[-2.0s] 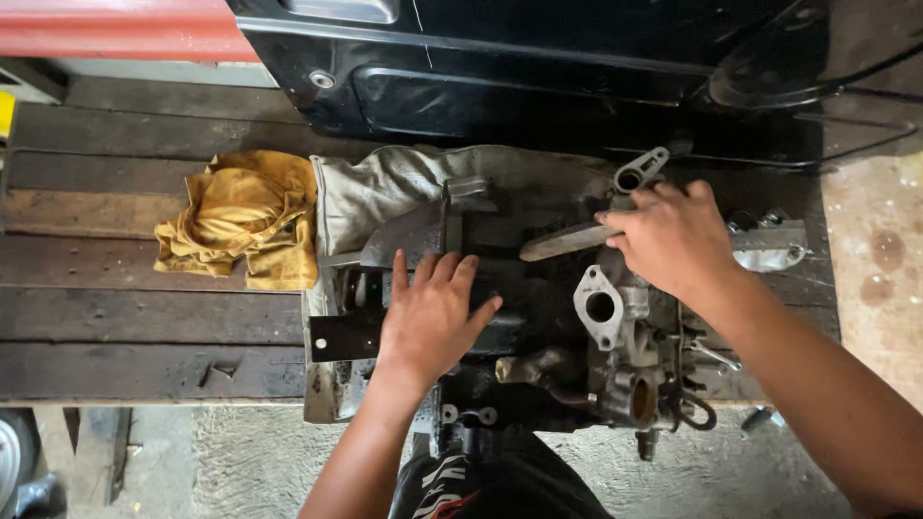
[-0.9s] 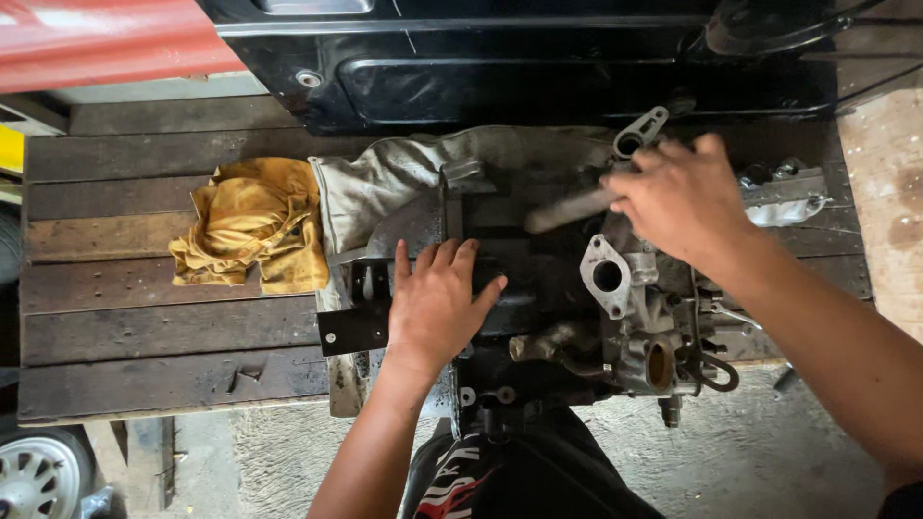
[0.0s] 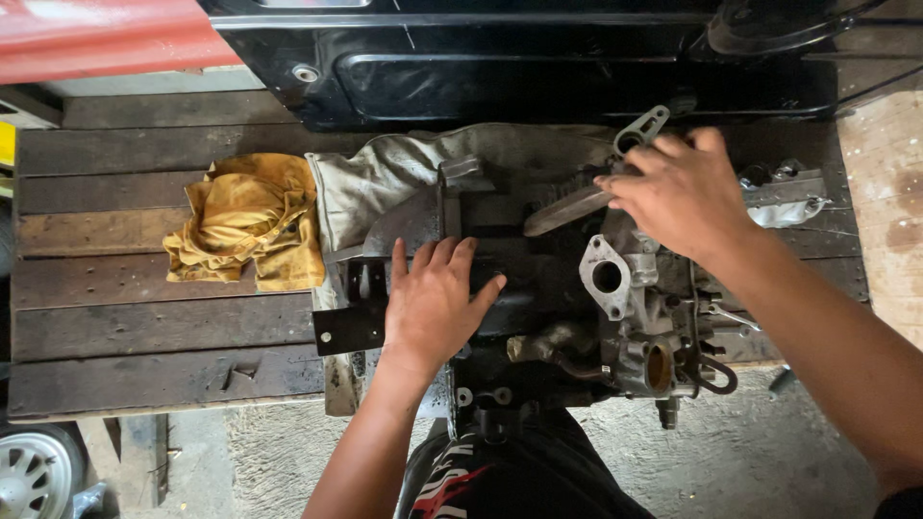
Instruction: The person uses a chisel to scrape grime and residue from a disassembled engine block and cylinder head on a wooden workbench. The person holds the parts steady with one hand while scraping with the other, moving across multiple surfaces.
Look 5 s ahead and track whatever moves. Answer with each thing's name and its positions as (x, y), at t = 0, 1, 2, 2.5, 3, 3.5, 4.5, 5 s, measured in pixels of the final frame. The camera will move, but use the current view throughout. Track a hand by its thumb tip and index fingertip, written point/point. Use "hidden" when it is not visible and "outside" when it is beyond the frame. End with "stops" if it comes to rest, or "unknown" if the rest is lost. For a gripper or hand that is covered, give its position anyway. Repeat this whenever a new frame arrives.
wooden-handled wire brush: (591, 199) (606, 185) (595, 193) (605, 164) (573, 173) (589, 197) (586, 163) (579, 201)
left hand: (500, 280)/(464, 237) (498, 277)/(463, 235) (499, 278)/(463, 237) (500, 275)/(466, 236) (466, 286)/(429, 235) (467, 278)/(427, 231) (469, 280)/(429, 239) (472, 283)/(429, 246)
right hand: (613, 207)/(608, 190) (639, 193)/(636, 166) (608, 204)/(613, 166) (620, 176)/(632, 141) (595, 171)/(596, 151) (611, 200)/(619, 170) (607, 189)/(620, 145) (612, 212)/(615, 196)

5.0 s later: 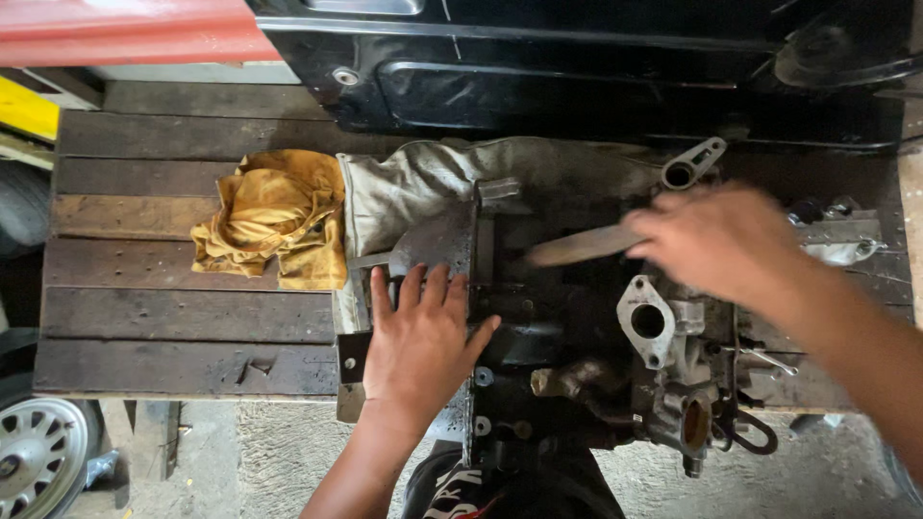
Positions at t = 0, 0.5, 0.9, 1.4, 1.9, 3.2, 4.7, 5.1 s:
wooden-handled wire brush: (613, 239) (556, 223) (586, 205) (652, 182) (566, 222) (586, 214) (620, 190) (630, 177)
left hand: (493, 321)/(452, 275) (494, 320)/(451, 273) (494, 318)/(452, 272) (497, 320)/(455, 273) (495, 323)/(454, 275) (457, 308)/(414, 257) (479, 303)/(434, 260) (480, 294)/(437, 255)
right hand: (649, 256)/(653, 238) (588, 218)/(560, 203) (622, 221)/(611, 178) (694, 205)/(697, 178) (628, 234)/(567, 211) (658, 228)/(599, 203) (651, 189)/(642, 162) (664, 180)/(654, 160)

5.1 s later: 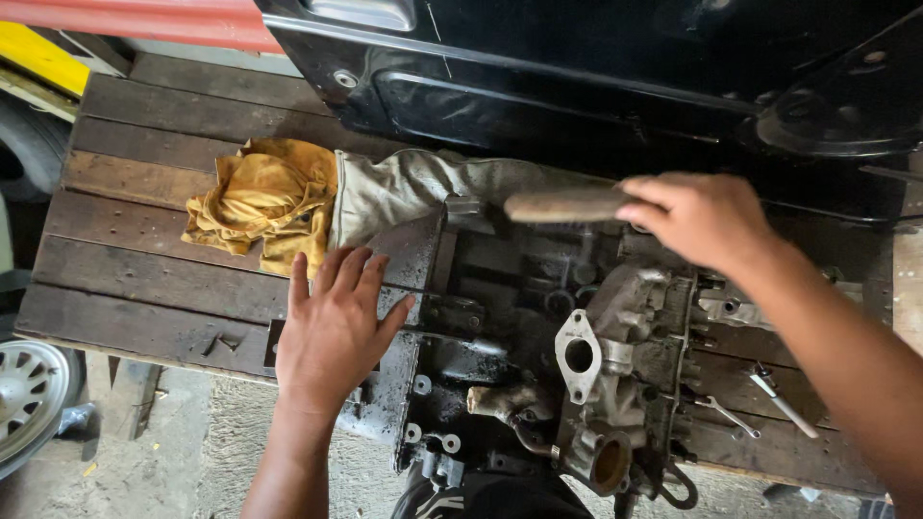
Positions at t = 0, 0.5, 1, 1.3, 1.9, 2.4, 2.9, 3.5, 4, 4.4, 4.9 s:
wooden-handled wire brush: (594, 206) (615, 226) (602, 246) (591, 239) (538, 255) (512, 294) (675, 354) (702, 354) (684, 358) (680, 349) (682, 343)
wooden-handled chisel: (785, 405) (785, 405) (785, 405) (785, 405) (785, 405) (785, 405) (785, 405) (785, 405) (785, 405) (785, 405) (809, 405)
left hand: (409, 299)/(376, 254) (412, 300)/(378, 252) (408, 307)/(377, 257) (401, 319)/(378, 259) (397, 326)/(378, 255) (389, 336)/(374, 258) (418, 353)/(408, 289) (664, 457)/(666, 412) (690, 423)/(667, 390) (658, 398)/(641, 367) (717, 421)/(706, 381)
right hand: (625, 213)/(622, 192) (646, 245)/(653, 213) (627, 270)/(641, 228) (629, 264)/(629, 220) (573, 278)/(592, 256) (546, 313)/(571, 326) (689, 415)/(724, 387) (702, 399)/(703, 387) (684, 391)/(699, 378) (691, 385)/(706, 372) (743, 389)/(760, 381)

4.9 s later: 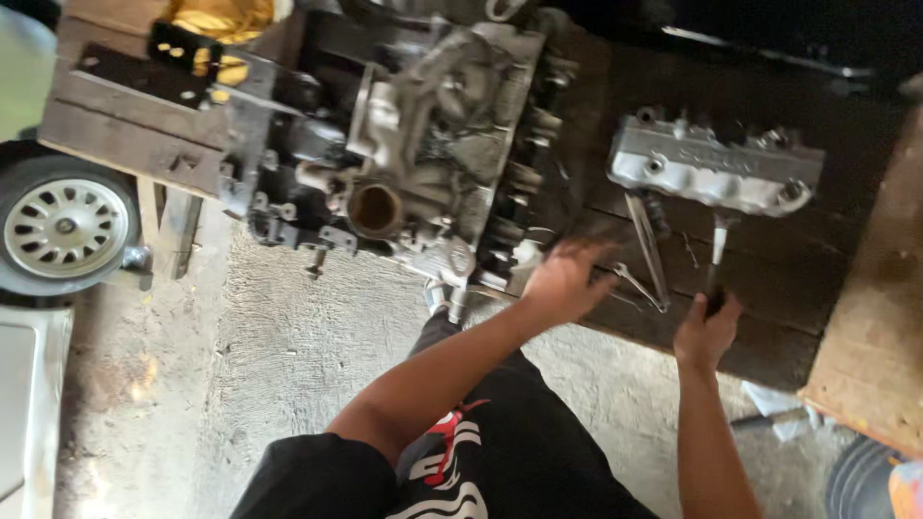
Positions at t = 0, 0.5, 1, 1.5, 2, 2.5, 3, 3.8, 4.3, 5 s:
wooden-handled chisel: (717, 268) (552, 195) (518, 57) (456, 32) (508, 9) outside (528, 8) (504, 44) (474, 58) (486, 31)
left hand: (613, 283)/(612, 242) (454, 206)/(454, 163) (430, 161)/(428, 90) (442, 145)/(437, 56) (455, 147)/(436, 50) stops
right hand: (702, 293)/(725, 288) (606, 227)/(618, 198) (630, 169)/(647, 157) (535, 196)/(547, 188) (563, 167)/(583, 154) (572, 148)/(597, 131) (625, 156)/(646, 145) (584, 181)/(587, 182) (532, 201)/(525, 199) (547, 188)/(545, 186)

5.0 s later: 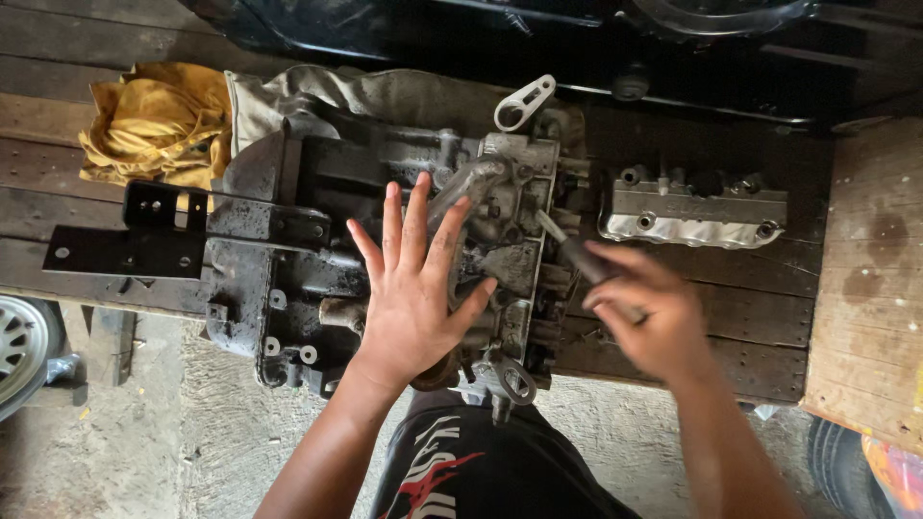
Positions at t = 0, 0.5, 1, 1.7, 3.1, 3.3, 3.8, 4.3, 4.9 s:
wooden-handled chisel: (588, 262) (602, 224) (619, 232) (623, 204) (620, 238) (648, 220) (637, 213) (636, 178) (596, 186)
left hand: (492, 285)/(460, 197) (495, 282)/(459, 196) (497, 282)/(463, 195) (497, 282)/(464, 194) (496, 280)/(465, 197) (502, 285)/(475, 199) stops
right hand: (588, 297)/(587, 298) (597, 228)/(606, 212) (615, 235)/(616, 225) (616, 205)/(615, 200) (617, 231)/(624, 235) (661, 210)/(661, 217) (634, 203)/(637, 212) (631, 158)/(641, 176) (579, 181)/(599, 195)

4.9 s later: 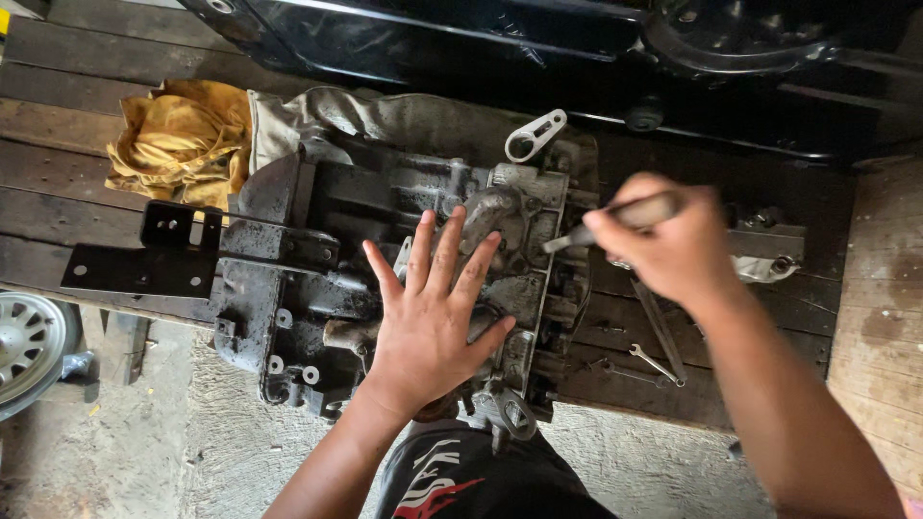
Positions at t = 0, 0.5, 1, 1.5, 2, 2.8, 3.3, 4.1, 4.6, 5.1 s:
wooden-handled chisel: (611, 223) (630, 240) (642, 254) (613, 280) (581, 298) (567, 310) (621, 258) (617, 262) (646, 152) (668, 125)
left hand: (512, 322)/(492, 231) (514, 322)/(493, 232) (513, 324)/(493, 235) (512, 324)/(491, 234) (511, 326)/(492, 236) (511, 323)/(493, 230) (511, 325)/(491, 234) (512, 320)/(487, 229) (497, 288)/(466, 202) (497, 285)/(463, 198)
right hand: (595, 218)/(615, 233) (621, 234)/(629, 242) (639, 257)/(650, 259) (605, 283)/(625, 278) (573, 313)/(588, 309) (562, 330)/(559, 322) (613, 273)/(614, 255) (610, 280)/(607, 264) (642, 149)/(657, 144) (662, 112)/(667, 119)

